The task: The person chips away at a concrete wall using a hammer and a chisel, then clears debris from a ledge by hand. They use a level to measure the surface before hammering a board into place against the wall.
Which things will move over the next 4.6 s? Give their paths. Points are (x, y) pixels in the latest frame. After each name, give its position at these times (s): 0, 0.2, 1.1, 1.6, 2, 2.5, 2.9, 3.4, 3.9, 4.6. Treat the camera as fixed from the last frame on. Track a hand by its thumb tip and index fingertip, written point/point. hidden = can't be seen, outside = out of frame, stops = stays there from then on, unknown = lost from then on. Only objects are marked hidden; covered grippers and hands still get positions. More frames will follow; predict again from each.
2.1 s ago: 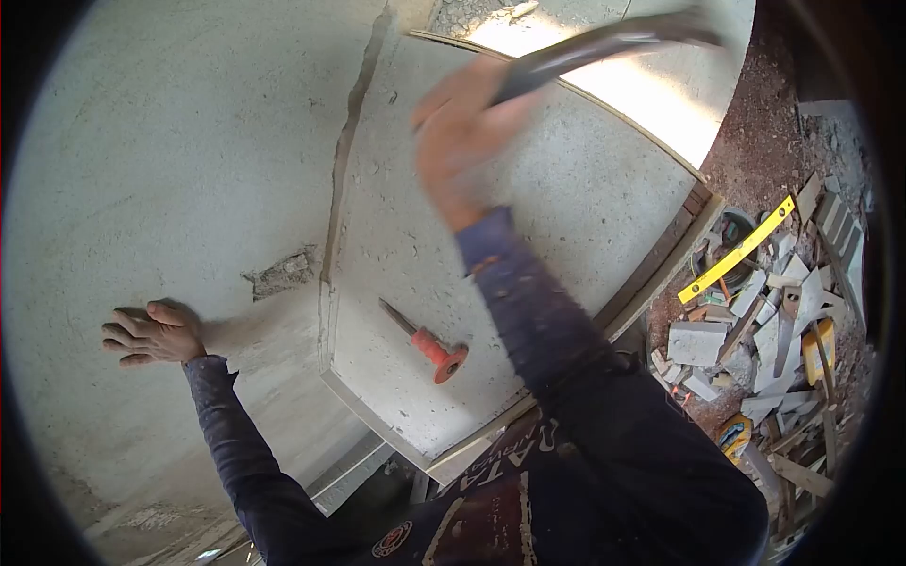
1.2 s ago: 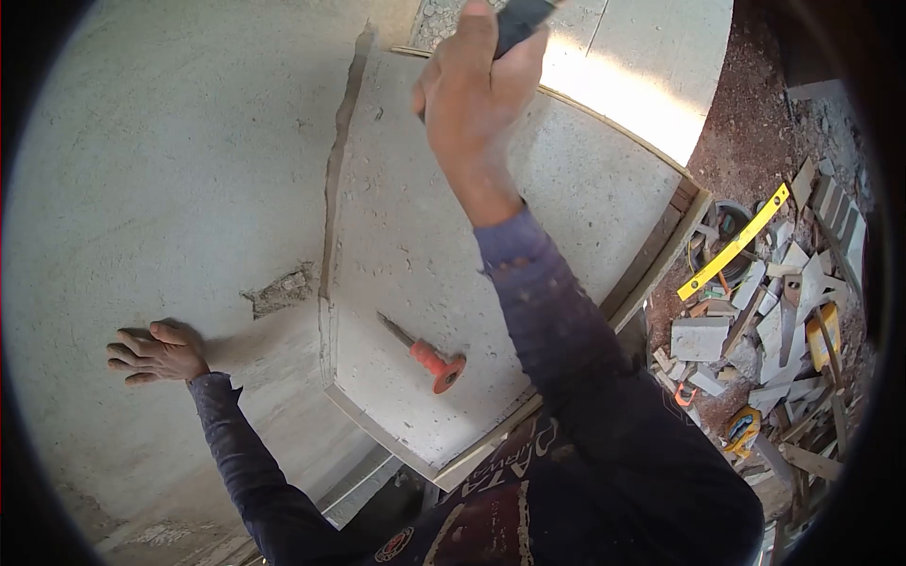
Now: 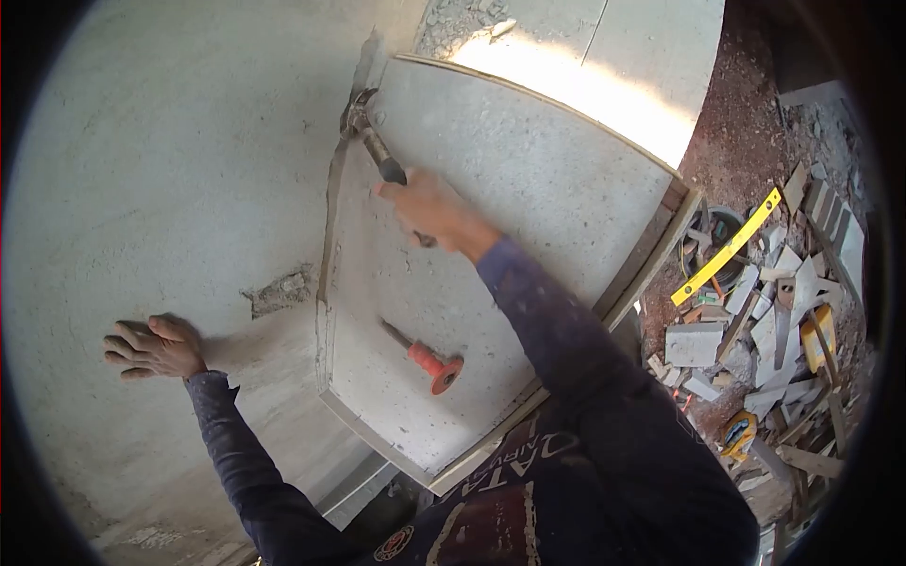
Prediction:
claw hammer with black grip: (377, 147) (487, 33) (398, 156) (373, 189) (358, 224) (355, 248) (445, 177) (451, 180) (408, 206) (361, 265)
chisel with orange handle: (422, 355) (422, 355) (422, 355) (422, 355) (422, 355) (422, 355) (422, 355) (422, 355) (422, 355) (411, 402)
right hand: (382, 174)/(395, 184) (461, 5)/(438, 39) (390, 173)/(394, 190) (373, 209)/(390, 216) (361, 229)/(386, 231) (361, 253)/(384, 248) (384, 206)/(410, 198) (374, 224)/(380, 227) (364, 241)/(383, 236) (354, 290)/(365, 289)

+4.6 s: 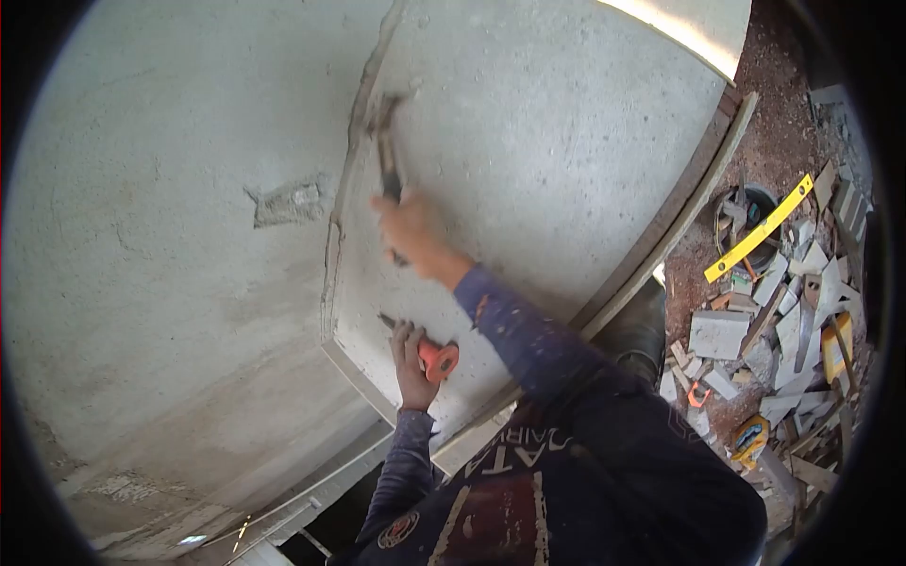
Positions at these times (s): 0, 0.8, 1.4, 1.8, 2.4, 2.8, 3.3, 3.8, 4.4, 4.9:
claw hammer with black grip: (388, 164) (476, 118) (365, 205) (426, 157) (361, 231) (455, 112) (400, 215) (520, 279) (514, 295) (535, 259)
left hand: (447, 354)/(425, 332) (451, 363)/(419, 345) (446, 356)/(416, 343) (446, 356)/(417, 345) (452, 360)/(417, 345) (457, 360)/(418, 345) (429, 363)/(397, 344) (444, 419)/(432, 411) (411, 412)/(399, 407) (361, 377)/(354, 368)
right hand: (376, 189)/(388, 196) (398, 150)/(425, 141) (362, 215)/(370, 225) (372, 188)/(381, 197) (363, 245)/(379, 251) (397, 148)/(400, 165) (406, 253)/(427, 251) (523, 293)/(538, 313) (511, 305)/(528, 314) (523, 293)/(535, 286)

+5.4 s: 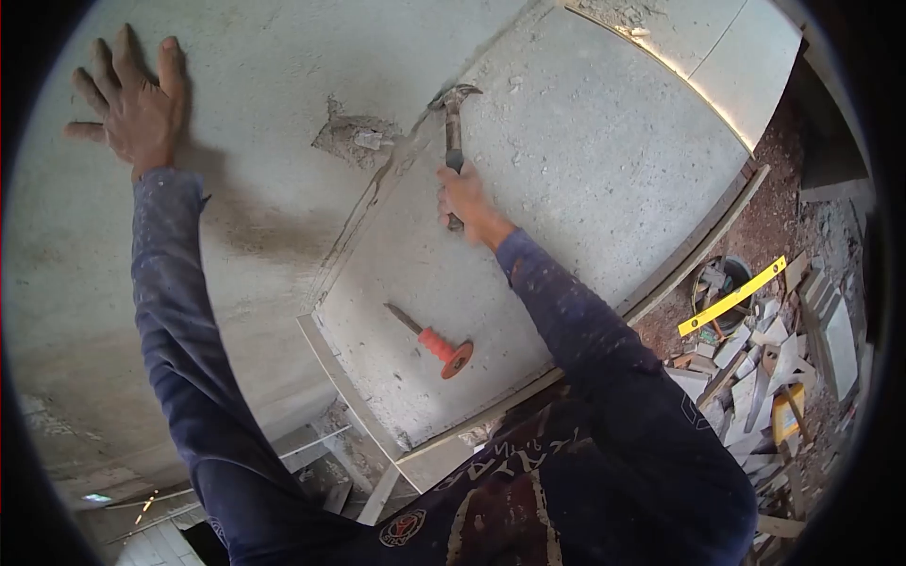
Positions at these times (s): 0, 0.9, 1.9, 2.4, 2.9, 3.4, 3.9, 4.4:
claw hammer with black grip: (454, 146) (464, 142) (482, 103) (484, 106) (475, 120) (486, 103) (469, 127) (458, 135)
right hand: (442, 166)/(449, 167) (452, 162)/(454, 167) (490, 110)/(504, 113) (493, 119)/(508, 117) (461, 146)/(464, 155) (494, 111)/(503, 116) (456, 155)/(455, 164) (460, 155)/(479, 150)

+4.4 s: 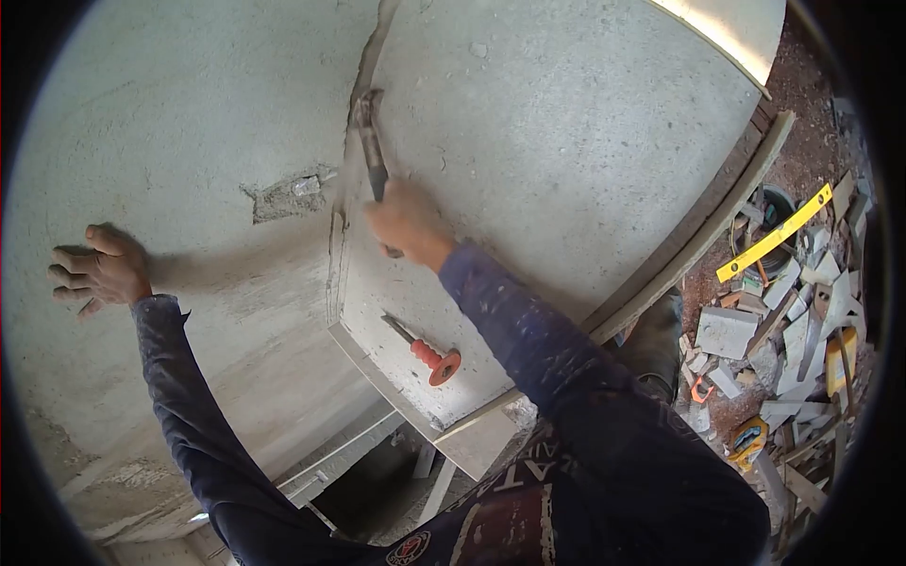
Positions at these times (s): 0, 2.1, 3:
claw hammer with black grip: (374, 160) (387, 177) (438, 48)
right hand: (380, 183)/(405, 162) (400, 197)/(416, 187) (421, 89)/(435, 107)

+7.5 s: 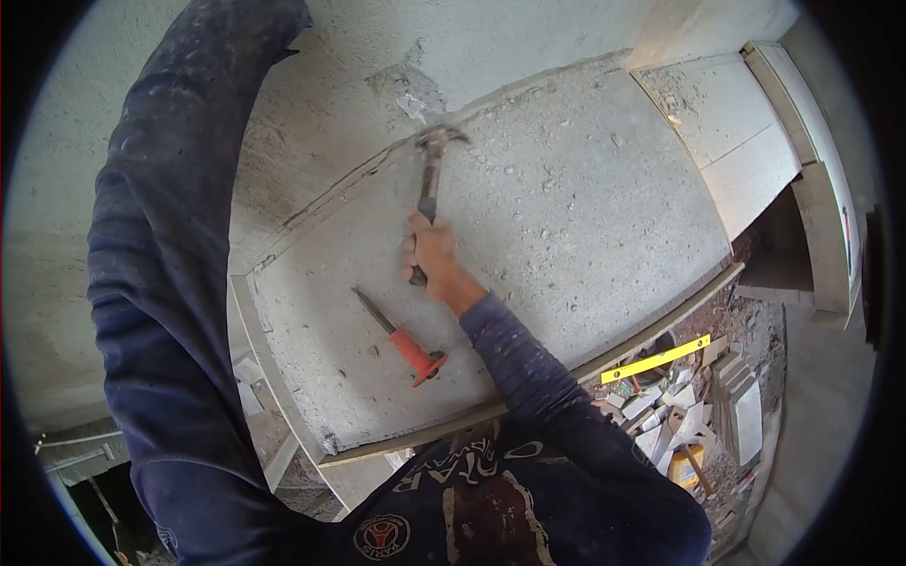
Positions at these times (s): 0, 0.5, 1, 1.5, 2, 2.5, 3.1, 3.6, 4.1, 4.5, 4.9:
claw hammer with black grip: hidden hidden (422, 195) (472, 170) (480, 160) (492, 158) (522, 151) (544, 142) (571, 145) (510, 162) (479, 160)

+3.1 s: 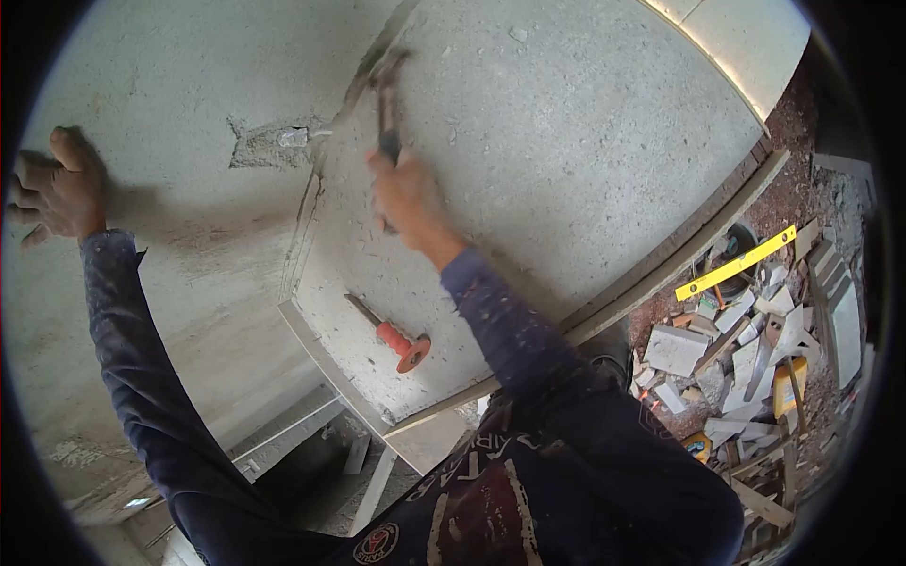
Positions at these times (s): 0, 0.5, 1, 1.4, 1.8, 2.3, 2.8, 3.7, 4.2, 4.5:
claw hammer with black grip: (388, 127) (399, 105) (420, 94) (381, 146) (358, 159) (357, 161) (360, 163) (730, 56) outside (387, 137)
right hand: (377, 148)/(385, 162) (382, 124)/(387, 143) (398, 116)/(403, 136) (370, 170)/(380, 181) (364, 166)/(378, 176) (356, 169)/(372, 176) (359, 169)/(375, 176) (668, 7)/(636, 15) outside/(520, 9) (382, 164)/(400, 170)

